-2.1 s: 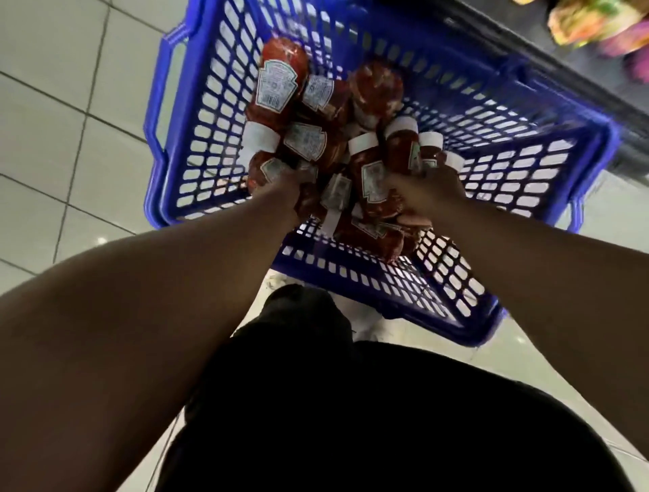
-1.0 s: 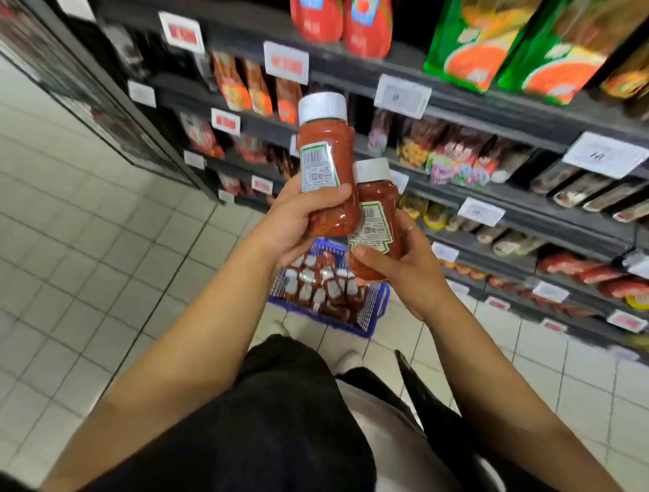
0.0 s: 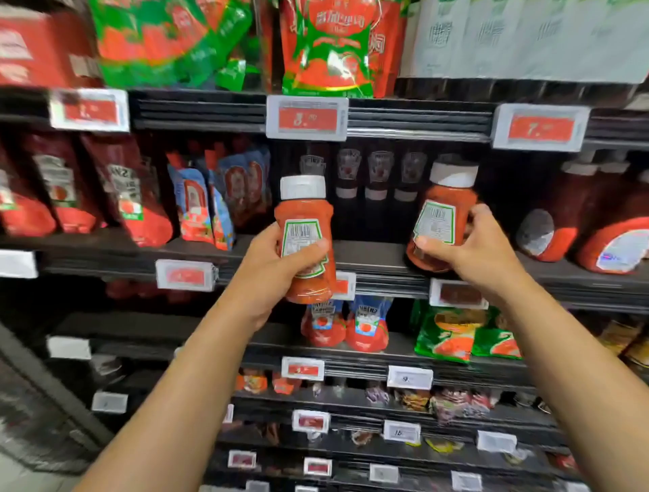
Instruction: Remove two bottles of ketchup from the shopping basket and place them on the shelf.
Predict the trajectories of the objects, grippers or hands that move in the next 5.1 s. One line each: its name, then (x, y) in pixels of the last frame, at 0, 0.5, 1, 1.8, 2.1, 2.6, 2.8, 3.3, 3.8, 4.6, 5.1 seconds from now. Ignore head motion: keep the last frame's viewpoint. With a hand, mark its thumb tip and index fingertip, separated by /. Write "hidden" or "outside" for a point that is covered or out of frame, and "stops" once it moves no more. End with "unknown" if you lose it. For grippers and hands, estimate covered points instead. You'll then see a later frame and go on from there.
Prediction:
Heinz ketchup bottle with white cap: (305, 241) (337, 212) (360, 220) (350, 211) (355, 207) (354, 204) (355, 204) (359, 200) (360, 194) (355, 178) (351, 174)
Heinz ketchup bottle with white cap: (441, 218) (448, 208) stops
left hand: (324, 244)/(318, 229) (356, 212)/(343, 205) (363, 213)/(373, 222) (359, 239)/(338, 213) (362, 237)/(341, 213) (382, 236)/(333, 196) (371, 231)/(334, 197) (359, 226)/(340, 201) (351, 215)/(346, 191) (326, 196)/(302, 169) (321, 189)/(305, 173)
right hand: (418, 246)/(441, 215) (430, 232)/(462, 210) (353, 249)/(364, 207) (350, 184)/(356, 177) (341, 196)/(346, 205) (377, 187)/(353, 194) (370, 206)/(354, 210) (364, 201)/(347, 205) (353, 212)/(372, 198) (351, 184)/(368, 178) (349, 195)/(365, 182)

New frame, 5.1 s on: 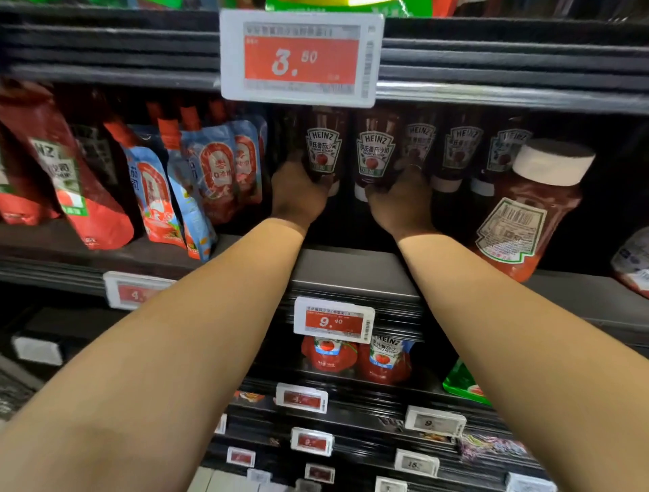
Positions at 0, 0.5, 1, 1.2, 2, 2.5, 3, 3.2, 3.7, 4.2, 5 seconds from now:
Heinz ketchup bottle with white cap: (527, 213) (527, 213) (527, 213) (527, 213) (500, 228) (499, 221) (465, 214) (466, 215) (463, 211) (464, 201) (480, 199)
left hand: (334, 174)/(315, 151) (334, 174)/(312, 151) (412, 194)/(402, 172) (509, 182)/(502, 140) (536, 179)/(549, 138) (475, 277)/(468, 222) (456, 275)/(444, 216) (460, 274)/(448, 216) (471, 243)/(428, 208) (476, 240)/(442, 197) (477, 227)/(452, 125)
right hand: (371, 182)/(394, 165) (368, 188)/(380, 166) (394, 260)/(396, 235) (491, 297)/(507, 294) (485, 272)/(488, 239) (513, 190)/(544, 152) (439, 190)/(465, 161) (445, 191)/(476, 155) (490, 210)/(469, 211) (476, 220)/(464, 198) (469, 224)/(542, 151)

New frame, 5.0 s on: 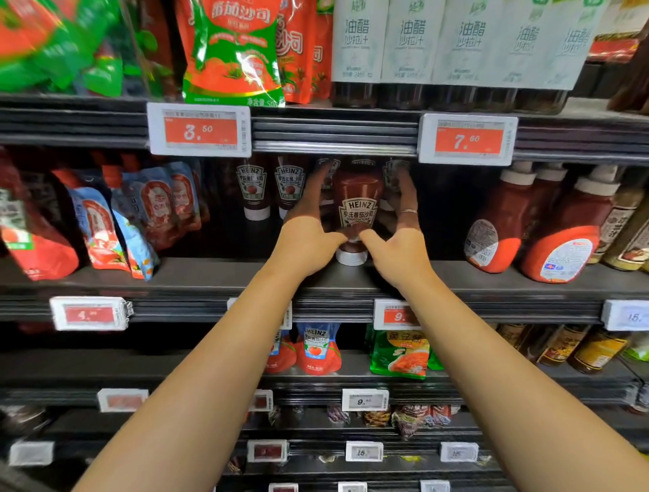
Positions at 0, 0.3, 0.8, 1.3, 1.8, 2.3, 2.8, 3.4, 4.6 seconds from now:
Heinz ketchup bottle with white cap: (357, 211) (348, 204) (339, 191) (336, 187) (327, 187) stops
left hand: (360, 231)/(332, 161) (348, 220)/(332, 158) (300, 198)/(251, 176) (301, 203)/(236, 184) (299, 203)/(239, 183) (283, 202)/(239, 195) (267, 238)/(269, 234) outside/(261, 478) outside
right hand: (358, 230)/(397, 176) (350, 233)/(374, 184) (332, 207)/(355, 180) (333, 201)/(351, 182) (329, 207)/(339, 180) (346, 219)/(360, 195) (375, 262)/(389, 246) (431, 490)/(428, 464) outside

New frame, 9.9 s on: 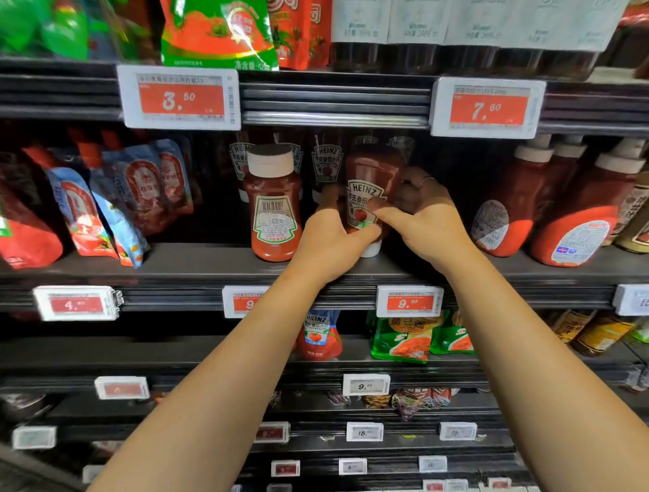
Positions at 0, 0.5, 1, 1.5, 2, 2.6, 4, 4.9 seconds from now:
Heinz ketchup bottle with white cap: (369, 199) (372, 194) (355, 190) (355, 190) (355, 190) (355, 190) (355, 190) (419, 185)
Heinz ketchup bottle with white cap: (274, 205) (274, 205) (275, 201) (275, 208) (274, 204) (278, 208) (279, 208) (322, 187)
left hand: (380, 227)/(363, 205) (369, 225)/(350, 204) (275, 195)/(247, 209) (270, 188)/(252, 150) (265, 243)/(255, 208) (284, 248)/(266, 211) (299, 236)/(264, 172) (333, 206)/(316, 137)
right hand: (370, 209)/(383, 182) (365, 208)/(378, 186) (292, 248)/(314, 218) (256, 252)/(278, 223) (261, 191)/(289, 156) (260, 196)/(285, 161) (333, 195)/(350, 182) (413, 196)/(449, 142)

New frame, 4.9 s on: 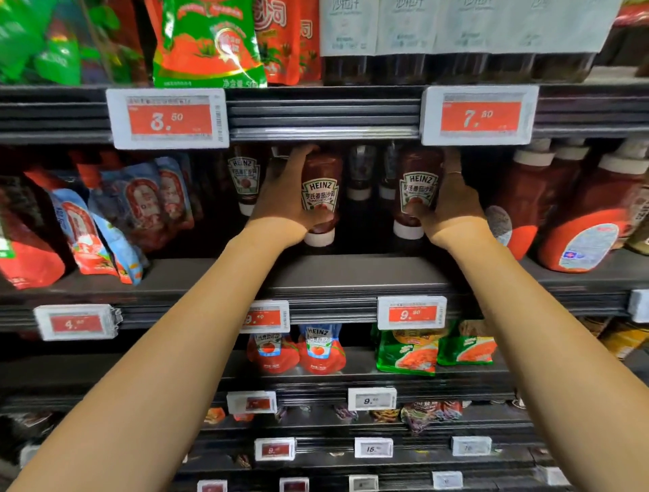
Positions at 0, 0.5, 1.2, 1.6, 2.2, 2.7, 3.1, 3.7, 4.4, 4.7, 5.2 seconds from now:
Heinz ketchup bottle with white cap: (417, 193) (414, 180) hidden hidden (409, 176) (406, 175) (406, 175) (405, 174) (403, 177) (403, 177) hidden
Heinz ketchup bottle with white cap: (320, 198) (365, 182) (367, 180) (365, 180) (365, 174) (366, 177) (366, 177) (366, 177) (366, 177) (366, 177) hidden
left hand: (331, 217)/(312, 149) (372, 193)/(358, 140) (355, 195)/(328, 163) (325, 192)/(310, 177) (373, 208)/(376, 193) (302, 166)/(249, 159) (299, 191)/(232, 180) (294, 191)/(223, 182) (265, 235)/(257, 223) (248, 273)/(250, 265) outside
right hand: (412, 204)/(447, 148) (410, 186)/(430, 150) (357, 200)/(378, 141) (370, 187)/(374, 144) (396, 193)/(422, 170) (385, 193)/(418, 166) (389, 193)/(415, 173) (390, 194)/(419, 172) (385, 251)/(404, 238) (404, 276)/(409, 266) outside

